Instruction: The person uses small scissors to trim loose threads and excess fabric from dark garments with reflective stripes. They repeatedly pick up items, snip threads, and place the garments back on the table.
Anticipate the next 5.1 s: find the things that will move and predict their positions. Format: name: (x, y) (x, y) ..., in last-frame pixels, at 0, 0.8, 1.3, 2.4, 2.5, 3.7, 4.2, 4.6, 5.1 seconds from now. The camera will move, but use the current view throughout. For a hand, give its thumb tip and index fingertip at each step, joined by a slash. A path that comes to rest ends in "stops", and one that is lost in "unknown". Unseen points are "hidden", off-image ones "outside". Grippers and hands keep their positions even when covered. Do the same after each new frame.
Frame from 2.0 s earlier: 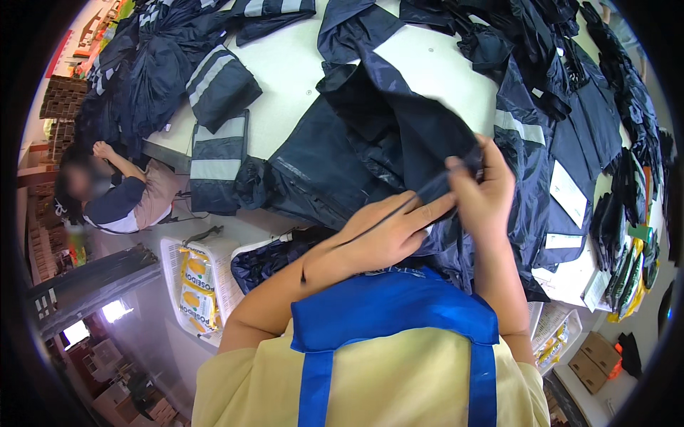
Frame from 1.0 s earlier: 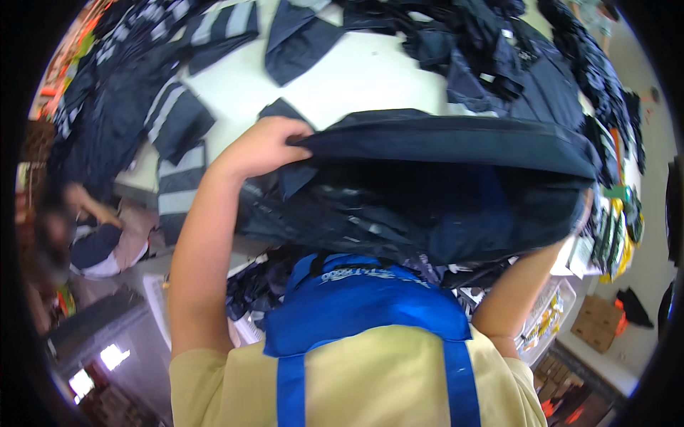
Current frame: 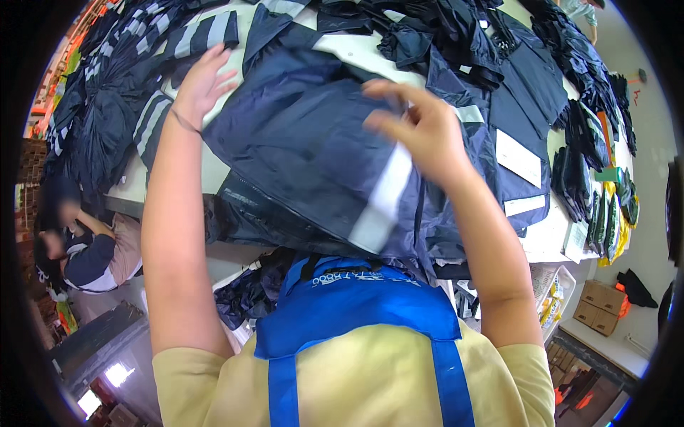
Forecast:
navy jacket with reflective stripes: (331, 160) (336, 154) (313, 163) (333, 138) (333, 139) (335, 136) (336, 135) (337, 136) (339, 153)
small thread snips: (408, 107) (419, 233) (407, 163) (468, 199) (468, 197) (437, 198) (445, 195) (434, 195) (471, 168)
left hand: (227, 50)/(227, 45) (332, 131)/(340, 106) (345, 185)/(356, 165) (348, 164)/(361, 158) (350, 166)/(363, 159) (363, 173)/(375, 165) (369, 176)/(378, 170) (370, 178)/(380, 173) (393, 227)/(410, 186)
right hand: (376, 112)/(386, 83) (416, 230)/(408, 217) (370, 182)/(374, 165) (413, 205)/(423, 200) (416, 200)/(425, 193) (431, 210)/(448, 187) (428, 210)/(450, 190) (422, 213)/(442, 188) (491, 161)/(442, 160)

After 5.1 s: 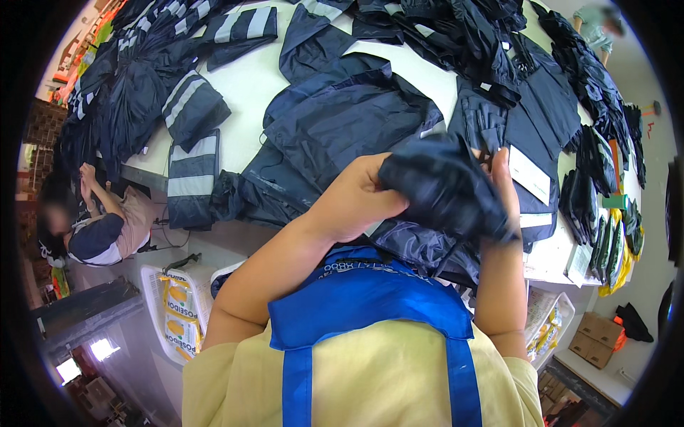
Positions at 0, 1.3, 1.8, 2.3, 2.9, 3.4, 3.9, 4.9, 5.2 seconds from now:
navy jacket with reflective stripes: (363, 144) (365, 169) (343, 169) (347, 172) (333, 147) (410, 174) (412, 182) (402, 165) (407, 162)
small thread snips: (483, 159) hidden (381, 199) (521, 146) (504, 138) (491, 132) (545, 151) hidden hidden
left hand: (415, 194)/(431, 163) (273, 210)/(264, 196) (264, 211)/(248, 215) (208, 177)/(212, 187) (166, 46)/(164, 24) (339, 189)/(321, 182) (283, 197)/(281, 177) (283, 222)/(307, 194) (283, 220)/(304, 191)
right hand: (500, 151)/(458, 152) (544, 144)/(546, 141) (386, 207)/(382, 193) (500, 147)/(510, 145) (358, 167)/(358, 158) (480, 120)/(482, 120) (545, 125)/(547, 125) (361, 207)/(359, 189) (351, 209)/(354, 204)

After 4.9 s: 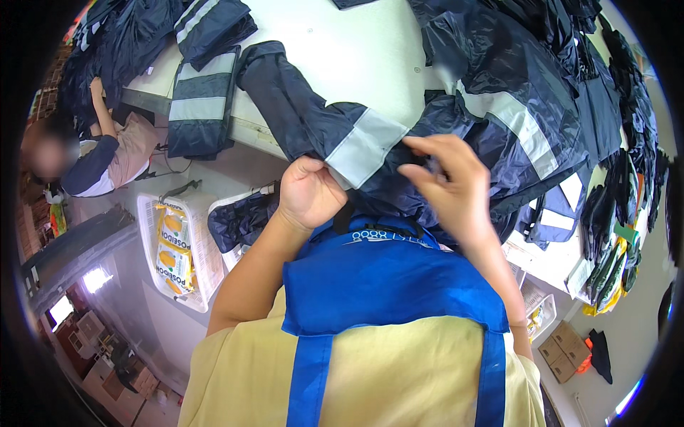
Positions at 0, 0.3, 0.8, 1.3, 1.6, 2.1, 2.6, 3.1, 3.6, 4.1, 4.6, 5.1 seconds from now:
navy jacket with reflective stripes: (470, 128) (477, 127) (470, 123) (458, 135) (461, 131) (415, 99) (407, 99) (407, 108) (381, 101) (371, 98) (363, 84) (377, 76)
small thread snips: hidden hidden hidden hidden (557, 181) (523, 156) (470, 126) (442, 124) (409, 122) (373, 122) (344, 137) (376, 143)
left hand: (313, 163)/(349, 133) (312, 160)/(344, 128) (311, 179)/(349, 157) (309, 173)/(334, 181) (267, 123)/(250, 100) (316, 59)/(322, 52) (375, 77)/(358, 40) (425, 92)/(425, 52) (318, 124)/(304, 105) (284, 135)/(279, 118) (284, 107)/(281, 99) (285, 108)/(278, 103)
right hand: (418, 165)/(422, 143) (407, 165)/(410, 159) (471, 138)/(465, 146) (513, 149)/(517, 145) (564, 156)/(561, 166) (472, 126)/(476, 108) (466, 132)/(466, 115) (470, 164)/(475, 115) (434, 103)/(440, 91) (356, 143)/(357, 133) (331, 152)/(333, 136) (368, 147)/(365, 128)

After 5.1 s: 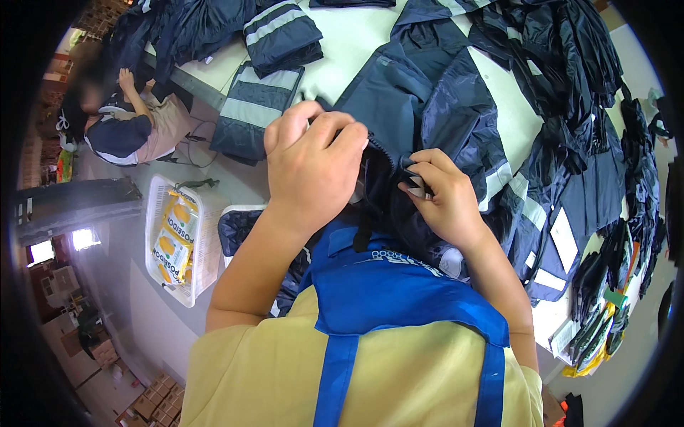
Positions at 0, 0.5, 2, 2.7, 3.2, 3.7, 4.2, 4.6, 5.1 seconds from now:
navy jacket with reflective stripes: (427, 133) (434, 141) (450, 152) (442, 164) (435, 182) (435, 146) (433, 150) (434, 163) (447, 177)
small thread snips: (417, 188) (415, 204) hidden (503, 202) (458, 140) (448, 181) (447, 191) (544, 172) (529, 262)
left hand: (360, 143)/(358, 138) (359, 144)/(356, 140) (421, 212)/(414, 183) (367, 158)/(377, 158) (349, 195)/(351, 202) (336, 184)/(342, 185) (331, 176)/(336, 181) (348, 157)/(355, 122) (361, 136)/(355, 126)
right hand: (410, 190)/(411, 174) (420, 204)/(416, 189) (443, 198)/(455, 198) (488, 216)/(487, 156) (422, 148)/(415, 137) (414, 174)/(422, 161) (409, 185)/(422, 171) (530, 164)/(527, 163) (523, 260)/(525, 263)

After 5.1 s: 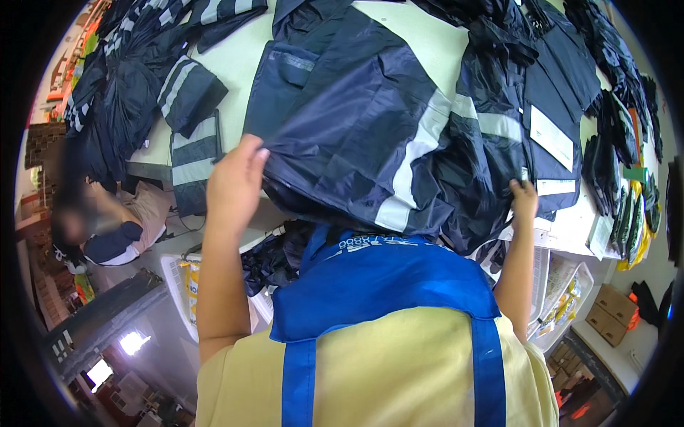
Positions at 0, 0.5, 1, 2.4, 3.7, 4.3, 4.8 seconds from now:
navy jacket with reflective stripes: (374, 139) (399, 95) (451, 155) (448, 122) (349, 130) (335, 123) (308, 124)
small thread snips: (524, 177) (498, 147) (391, 61) (426, 98) hidden (347, 80) (363, 16)
left hand: (260, 152)/(253, 146) (225, 2)/(218, 8) (364, 26)/(355, 15) (355, 95)/(365, 28) (302, 171)/(297, 158) (252, 160)/(245, 156) (274, 153)/(267, 152)
right hand: (515, 179)/(521, 180) (574, 71)/(567, 68) (343, 78)/(359, 88) (386, 96)/(392, 101) (338, 145)/(319, 130) (328, 102)/(330, 104) (321, 47)/(325, 41)

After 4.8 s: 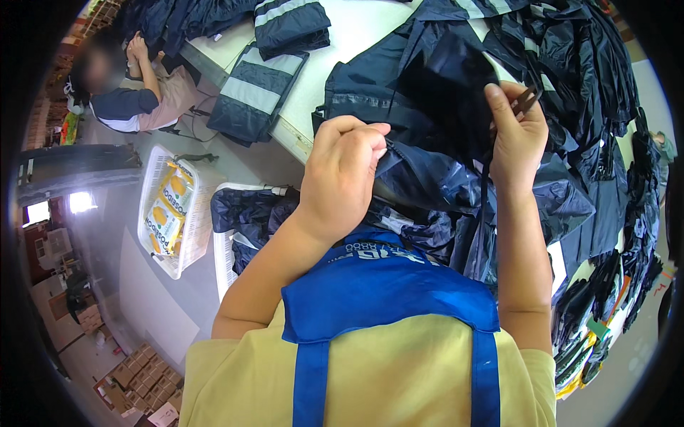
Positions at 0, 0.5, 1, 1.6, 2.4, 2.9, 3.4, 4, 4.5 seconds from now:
navy jacket with reflective stripes: (438, 155) (445, 167) (443, 161) (457, 166) (515, 183) (505, 180) (453, 172) (447, 180) (440, 176)
small thread snips: (523, 104) (488, 147) (476, 157) (485, 152) (492, 172) (492, 233) (489, 264) (492, 260) (493, 259)
left hand: (381, 148)/(380, 146) (414, 164)/(419, 158) (416, 169)/(424, 162) (433, 161)/(425, 145) (505, 92)/(480, 83) unknown
right hand: (476, 96)/(479, 92) (449, 159)/(459, 153) (448, 169)/(461, 165) (450, 151)/(457, 151) (479, 175)/(481, 186) (503, 293)/(506, 301) (479, 263)/(489, 258) (483, 261)/(485, 261) (483, 261)/(485, 265)

